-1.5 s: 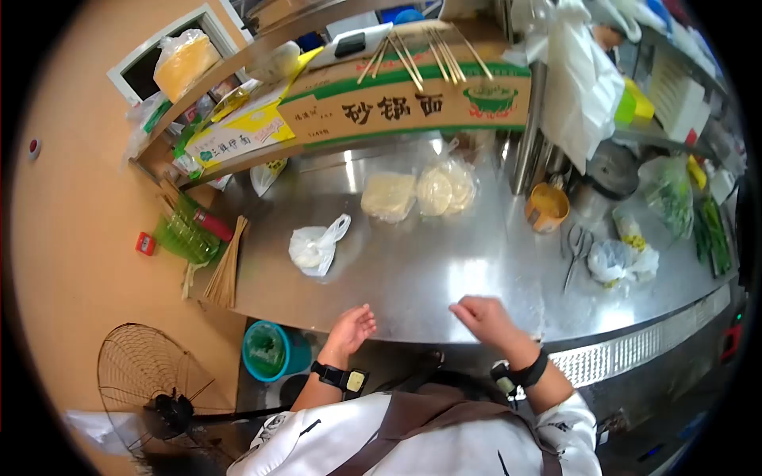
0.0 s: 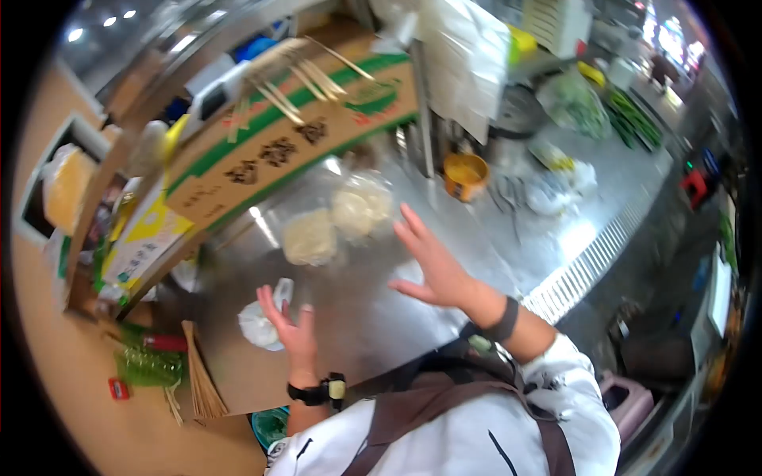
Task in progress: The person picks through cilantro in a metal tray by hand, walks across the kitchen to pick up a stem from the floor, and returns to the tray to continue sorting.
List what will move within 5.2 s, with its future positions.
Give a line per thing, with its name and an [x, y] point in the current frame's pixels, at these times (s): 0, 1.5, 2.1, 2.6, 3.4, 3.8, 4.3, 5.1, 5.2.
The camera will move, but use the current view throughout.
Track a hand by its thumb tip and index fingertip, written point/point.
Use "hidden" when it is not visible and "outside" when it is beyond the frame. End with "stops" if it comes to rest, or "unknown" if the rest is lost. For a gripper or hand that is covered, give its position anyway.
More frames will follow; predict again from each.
left hand: [306, 305]/[268, 285] [592, 305]/[586, 306] [643, 240]/[638, 246] [679, 216]/[677, 220] [684, 167]/[682, 168] [679, 176]/[676, 177] [668, 196]/[668, 197] [664, 187]/[664, 189] [664, 187]/[664, 189]
right hand: [397, 279]/[397, 221] [611, 338]/[613, 328] [648, 312]/[649, 309] [686, 275]/[686, 274] [695, 212]/[695, 217] [682, 223]/[683, 226] [664, 236]/[666, 239] [655, 250]/[656, 251] [656, 243]/[656, 245]

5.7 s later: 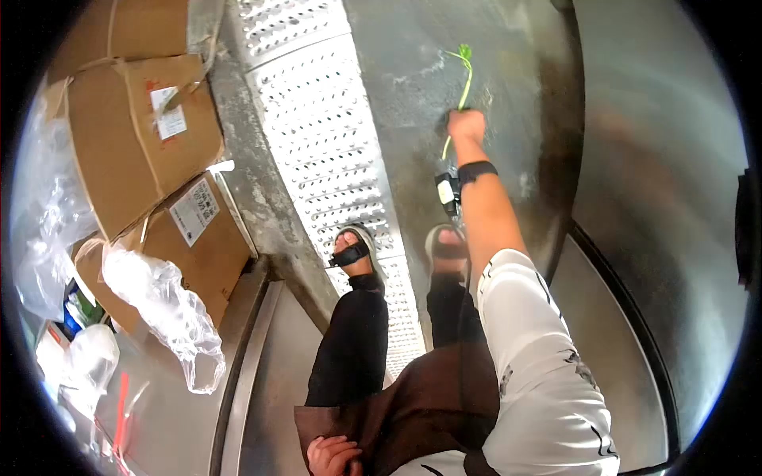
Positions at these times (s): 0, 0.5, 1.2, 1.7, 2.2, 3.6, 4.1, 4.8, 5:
long cilantro stem: [464, 95] [433, 233] outside hidden hidden hidden hidden hidden hidden
right hand: [456, 109]/[461, 112] [439, 252]/[445, 251] unknown

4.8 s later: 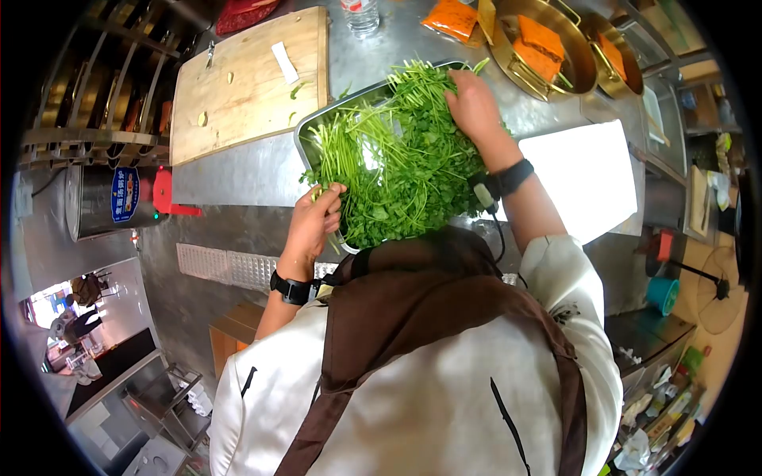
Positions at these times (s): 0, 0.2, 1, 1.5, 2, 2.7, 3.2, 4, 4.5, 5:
long cilantro stem: [324, 212] [320, 213] [321, 217] [323, 214] [324, 215] [320, 239] [313, 242] [311, 240] [311, 235] [340, 225]
left hand: [337, 185]/[342, 188] [333, 185]/[338, 188] [333, 189]/[337, 192] [335, 186]/[339, 190] [340, 188]/[345, 192] [323, 198]/[330, 201] [314, 201]/[321, 204] [313, 198]/[320, 200] [310, 193]/[320, 191] [325, 169]/[337, 172]
right hand: [448, 88]/[451, 73] [440, 80]/[441, 72] [445, 135]/[459, 127] [376, 196]/[374, 167] [430, 161]/[428, 151] [405, 79]/[403, 80] [366, 132]/[362, 124] [360, 94]/[362, 96] [350, 86]/[346, 90] [337, 197]/[328, 190]

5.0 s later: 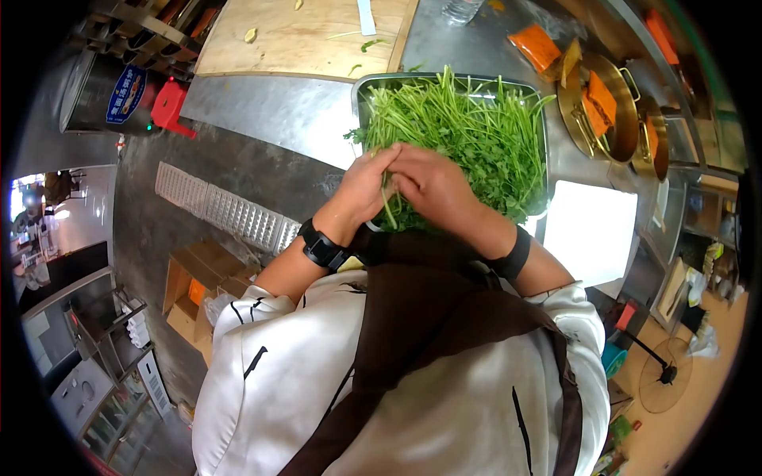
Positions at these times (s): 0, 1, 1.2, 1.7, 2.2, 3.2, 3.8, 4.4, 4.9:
long cilantro stem: [387, 200] [353, 214] [346, 215] [344, 214] [343, 214] [376, 211] [350, 213] [347, 213] [362, 215]
left hand: [394, 137]/[403, 144] [357, 159]/[363, 169] [352, 159]/[359, 169] [350, 162]/[356, 173] [350, 165]/[355, 174] [385, 164]/[397, 161] [355, 169]/[369, 166] [352, 168]/[365, 168] [372, 170]/[385, 172]
right hand: [403, 170]/[396, 160] [409, 101]/[410, 104] [412, 98]/[414, 100] [410, 103]/[404, 97] [404, 105]/[404, 102] [441, 102]/[439, 98] [447, 54]/[445, 52] [414, 77]/[413, 76] [452, 60]/[447, 61]

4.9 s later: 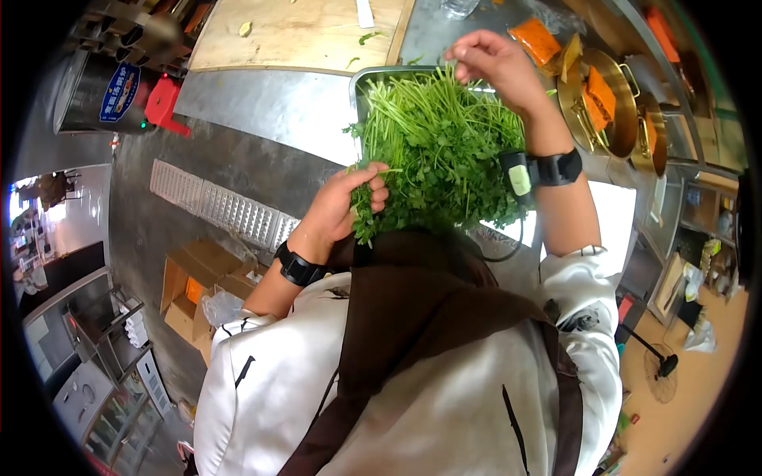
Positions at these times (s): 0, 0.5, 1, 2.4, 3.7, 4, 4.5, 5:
long cilantro stem: [362, 212] [383, 210] [378, 204] [346, 199] [374, 207] [372, 208] [379, 205] [400, 193]
left hand: [372, 166]/[385, 167] [388, 154]/[408, 156] [389, 156]/[398, 157] [349, 165]/[364, 158] [381, 164]/[390, 171] [381, 166]/[390, 173] [389, 163]/[399, 170] [423, 153]/[430, 158]
right hand: [455, 53]/[450, 54] [395, 192]/[393, 188] [426, 131]/[423, 115] [441, 113]/[441, 113] [475, 143]/[479, 140] [504, 127]/[499, 134] [517, 138]/[516, 129] [446, 206]/[441, 182]

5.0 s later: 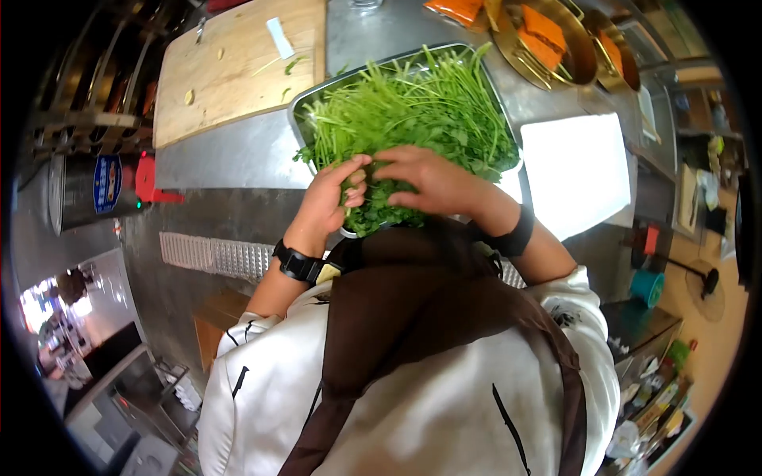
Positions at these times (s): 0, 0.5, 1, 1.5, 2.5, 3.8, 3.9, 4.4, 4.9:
long cilantro stem: [350, 200] [357, 190] [351, 194] [331, 201] [337, 201] [353, 195] [352, 192] stops
left hand: [358, 155]/[369, 158] [373, 154]/[378, 149] [375, 165]/[368, 153] [346, 163]/[346, 156] [349, 165]/[350, 159] [363, 160]/[363, 157] stops
right hand: [396, 198]/[384, 176] [403, 186]/[391, 158] [473, 153]/[471, 138] [471, 135]/[497, 115] [443, 194]/[436, 171] [462, 133]/[474, 128] [479, 121]/[491, 114] [432, 180]/[428, 153] [464, 169]/[464, 154]

